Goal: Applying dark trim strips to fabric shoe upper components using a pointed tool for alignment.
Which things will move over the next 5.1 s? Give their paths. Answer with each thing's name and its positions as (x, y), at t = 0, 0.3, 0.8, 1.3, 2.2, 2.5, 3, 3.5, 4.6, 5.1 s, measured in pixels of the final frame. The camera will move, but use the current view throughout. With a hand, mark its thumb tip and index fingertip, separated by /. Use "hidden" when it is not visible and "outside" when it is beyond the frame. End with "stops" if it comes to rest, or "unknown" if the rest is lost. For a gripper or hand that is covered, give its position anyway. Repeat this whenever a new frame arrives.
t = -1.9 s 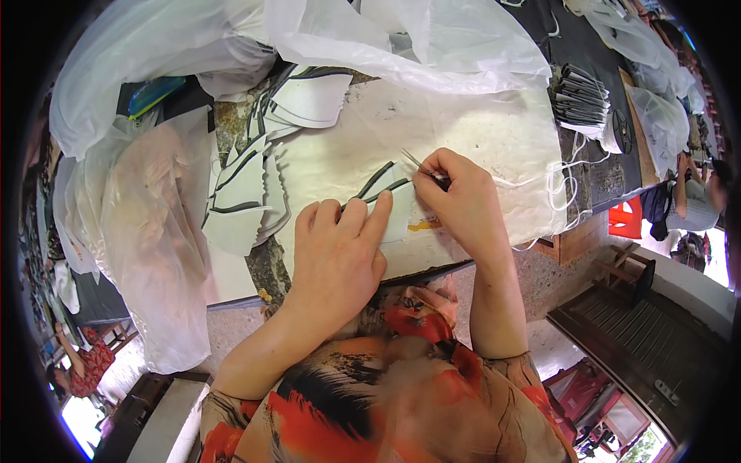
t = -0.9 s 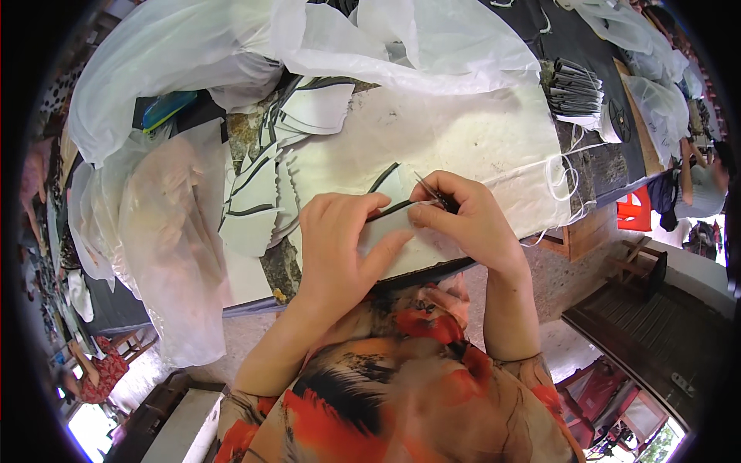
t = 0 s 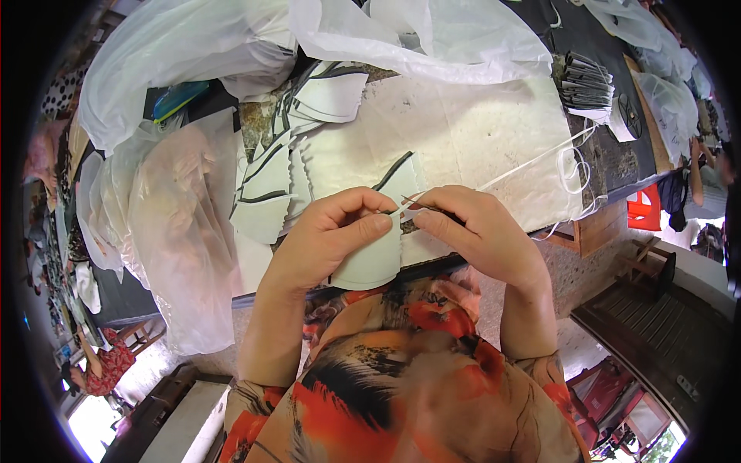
small dark thread snips: (424, 206) (416, 199) (409, 194) (429, 192) (494, 173) (472, 182) (451, 178) (453, 185) (447, 208) (435, 256)
white shoe upper piece with dark trim: (370, 255) (375, 253) (380, 250) (378, 241) (410, 196) (392, 201) (378, 211) (253, 191) (252, 175) (252, 175)
left hand: (387, 221)/(393, 211) (392, 217)/(397, 208) (392, 211)/(396, 203) (384, 200)/(394, 195) (378, 205)/(382, 176) (381, 227)/(377, 182) (355, 191)/(360, 199) (256, 192)/(244, 180) (397, 222)/(397, 215) (374, 262)/(385, 239)
right hand: (423, 214)/(415, 208) (430, 189)/(417, 212) (419, 189)/(410, 210) (402, 211)/(403, 195) (450, 193)/(459, 181) (433, 202)/(439, 195) (411, 201)/(420, 194) (423, 200)/(417, 188) (420, 230)/(416, 217) (409, 265)/(413, 262)

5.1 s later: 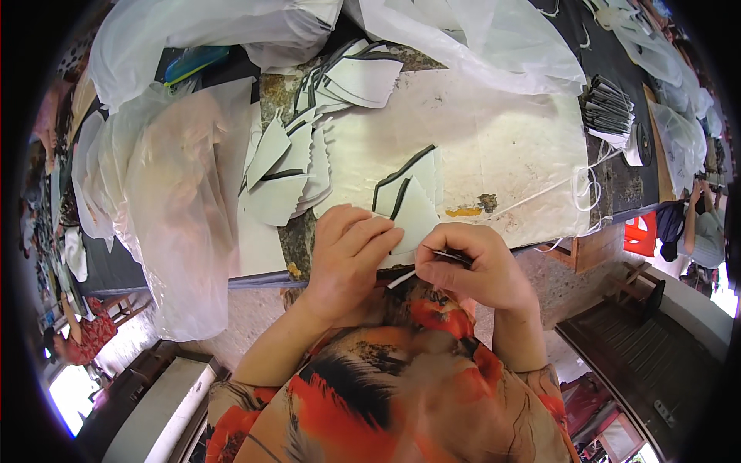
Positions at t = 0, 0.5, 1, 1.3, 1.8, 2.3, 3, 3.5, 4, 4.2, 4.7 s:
small dark thread snips: (452, 257) (413, 216) (416, 213) (414, 211) (412, 212) (412, 214) (409, 217) (409, 216) (421, 202) stops
white shoe upper piece with dark trim: (413, 216) (403, 239) (402, 238) (403, 237) (404, 237) (406, 240) (409, 245) (408, 243) (415, 234) stops
long thin white tape strip: (581, 175) (572, 169) (572, 170) (573, 170) (572, 169) (574, 169) (572, 168) (573, 168) (568, 161) stops
left hand: (383, 255)/(399, 234) (377, 268)/(385, 251) (380, 267)/(386, 250) (381, 267)/(388, 252) (380, 267)/(388, 252) (383, 273)/(394, 253) (397, 257)/(404, 237) (389, 255)/(401, 232) (400, 244)/(400, 236) (400, 245)/(400, 235) (396, 250)/(400, 234)
right hand: (424, 262)/(428, 260) (405, 227)/(413, 222) (411, 222)/(418, 215) (411, 222)/(416, 214) (413, 224)/(414, 217) (410, 217)/(415, 215) (408, 219)/(415, 215) (410, 221)/(416, 214) (416, 210)/(422, 200) (413, 206)/(419, 196) (412, 204)/(419, 194)

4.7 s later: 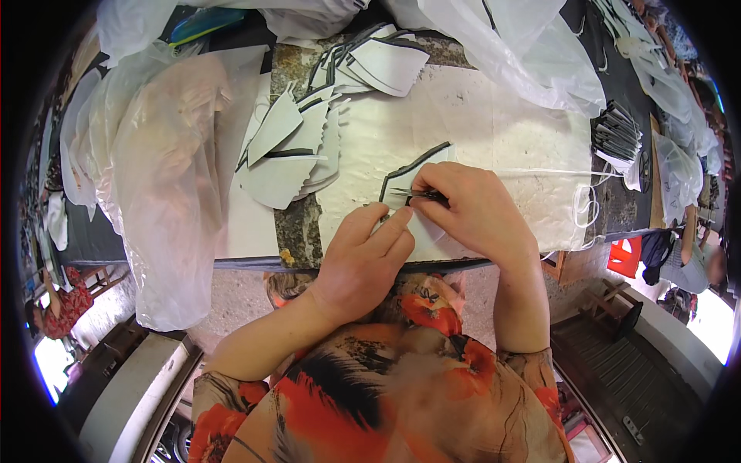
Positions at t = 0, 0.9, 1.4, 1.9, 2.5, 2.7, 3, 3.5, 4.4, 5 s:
small dark thread snips: (423, 196) (429, 183) (445, 169) (438, 169) (451, 191) (446, 191) (445, 196) (451, 200) (487, 219) (433, 233)
white shoe upper piece with dark trim: (424, 229) (430, 222) (430, 217) (430, 218) (430, 225) (427, 226) (424, 230) (432, 233) (386, 255) (382, 257)
long thin white tape strip: (581, 176) (582, 171) (587, 173) (589, 177) (588, 183) (587, 184) (587, 183) (590, 185) (602, 201) (590, 191)
left hand: (395, 245)/(402, 229) (402, 256)/(419, 227) (399, 256)/(417, 224) (396, 248)/(422, 220) (414, 241)/(414, 192) (411, 240)/(411, 188) (400, 251)/(397, 198) (411, 246)/(414, 206) (408, 237)/(407, 224) (400, 239)/(405, 222)
right hand: (418, 200)/(425, 190) (426, 191)/(434, 183) (439, 176)/(450, 166) (433, 175)/(446, 167) (439, 207)/(437, 181) (439, 208)/(433, 178) (441, 215)/(430, 181) (446, 221)/(440, 187) (472, 224)/(462, 203) (442, 251)/(434, 231)

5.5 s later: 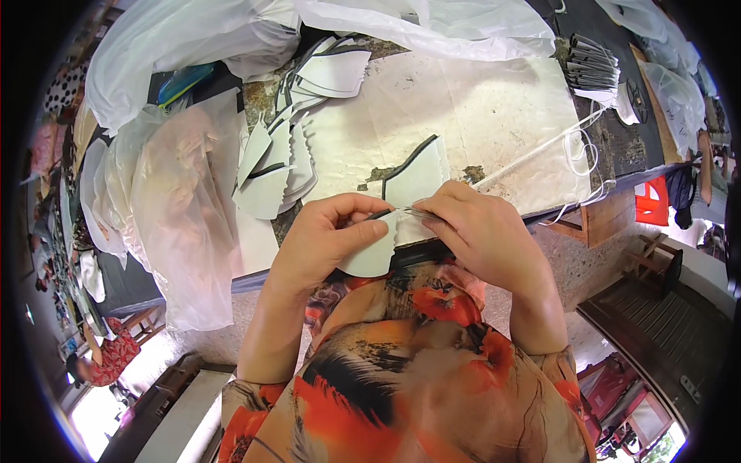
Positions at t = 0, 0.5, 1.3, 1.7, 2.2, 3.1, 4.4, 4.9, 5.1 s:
small dark thread snips: (420, 214) (416, 217) (403, 196) (401, 195) (430, 196) (456, 177) (449, 200) (432, 234) (453, 213)
white shoe upper piece with dark trim: (372, 249) (365, 249) (374, 251) (374, 247) (381, 244) (380, 226) (259, 170) stops
long thin white tape strip: (568, 132) (569, 123) (567, 121) (565, 120) (562, 120) (554, 121) (562, 108) (570, 125) (566, 127)
left hand: (384, 225)/(388, 211) (374, 221)/(382, 205) (381, 224)/(391, 204) (379, 220)/(388, 200) (387, 219)/(394, 193) (361, 214)/(365, 221) (309, 177)/(307, 141) (395, 210)/(395, 208) (392, 218)/(390, 216)
right hand: (430, 222)/(423, 208) (427, 222)/(414, 207) (412, 198)/(407, 211) (407, 197)/(401, 211) (401, 210)/(406, 216) (416, 186)/(422, 194) (431, 197)/(419, 189) (409, 245)/(400, 229) (418, 222)/(420, 204)

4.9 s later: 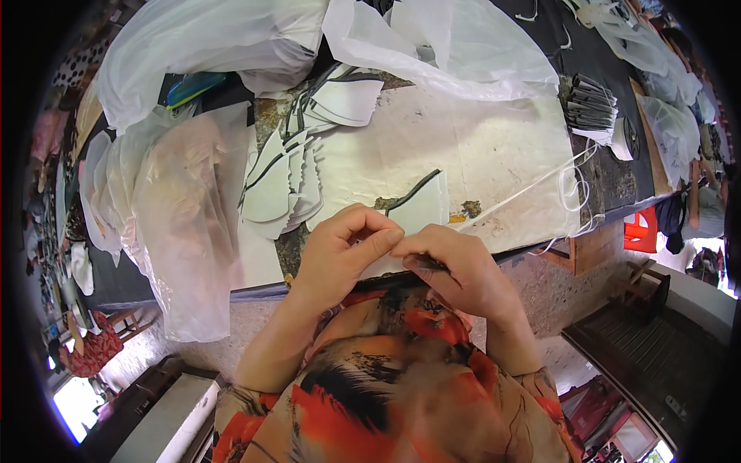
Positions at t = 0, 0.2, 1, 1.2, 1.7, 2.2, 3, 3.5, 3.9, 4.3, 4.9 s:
small dark thread snips: (430, 263) (450, 244) (439, 223) (436, 220) (433, 219) (433, 218) (438, 214) (443, 215) (445, 209) (446, 204) (454, 196)
white shoe upper piece with dark trim: (420, 206) (420, 206) (413, 241) (411, 240) (410, 240) (410, 240) (416, 238) (421, 238) (424, 236) (428, 236) (435, 230)
long thin white tape strip: (566, 168) (562, 169) (556, 186) (556, 187) (558, 185) (558, 184) (558, 184) stops
left hand: (396, 238)/(396, 236) (393, 245)/(390, 243) (400, 283)/(411, 255) (401, 283)/(411, 254) (400, 280)/(409, 253) (398, 278)/(408, 253) (404, 271)/(411, 241) (414, 268)/(411, 227) (417, 267)/(413, 227) (422, 264)/(415, 223) (421, 261)/(423, 217)
right hand: (407, 272)/(400, 257) (417, 251)/(420, 234) (420, 227)/(425, 225) (421, 223)/(427, 220) (420, 222)/(426, 219) (421, 222)/(426, 219) (426, 217)/(432, 213) (430, 217)/(435, 212) (434, 211)/(439, 204) (433, 210)/(440, 201) (440, 200)/(448, 191)

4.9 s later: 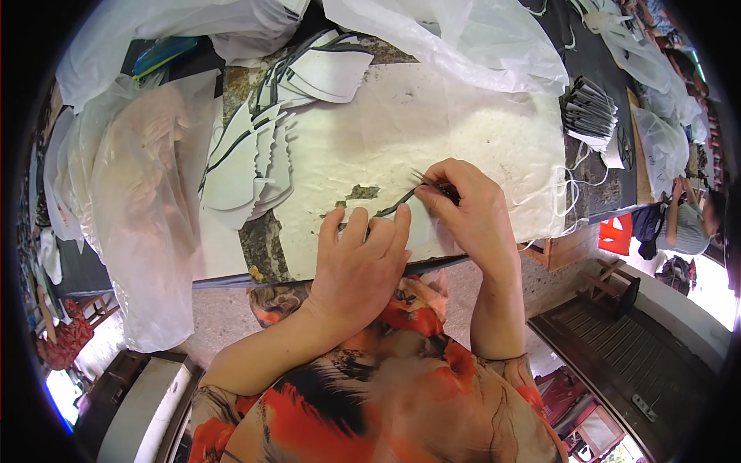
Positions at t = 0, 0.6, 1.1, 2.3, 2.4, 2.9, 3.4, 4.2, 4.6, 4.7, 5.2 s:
small dark thread snips: (440, 188) (448, 179) (442, 180) (456, 199) (458, 197) (459, 198) (449, 192) (412, 217) (411, 205) (411, 206) (395, 196)
white shoe upper piece with dark trim: (418, 225) (420, 224) (417, 222) (409, 231) (414, 232) (391, 248) (383, 242) (338, 248) (353, 252) (357, 253) (369, 248)
left hand: (399, 255)/(405, 208) (400, 254)/(410, 204) (399, 252)/(404, 195) (403, 244)/(402, 216) (406, 238)/(397, 217) (395, 237)/(389, 228) (389, 228)/(394, 217) (371, 204)/(372, 205) (373, 207)/(378, 202) (375, 208)/(381, 203) (382, 205)/(387, 202)
right hand: (424, 191)/(434, 182) (432, 183)/(438, 175) (433, 181)/(438, 177) (433, 216)/(437, 203) (434, 214)/(435, 198) (436, 213)/(431, 203) (421, 201)/(422, 203) (413, 225)/(402, 211) (406, 214)/(402, 204) (406, 213)/(401, 204) (410, 193)/(397, 218)

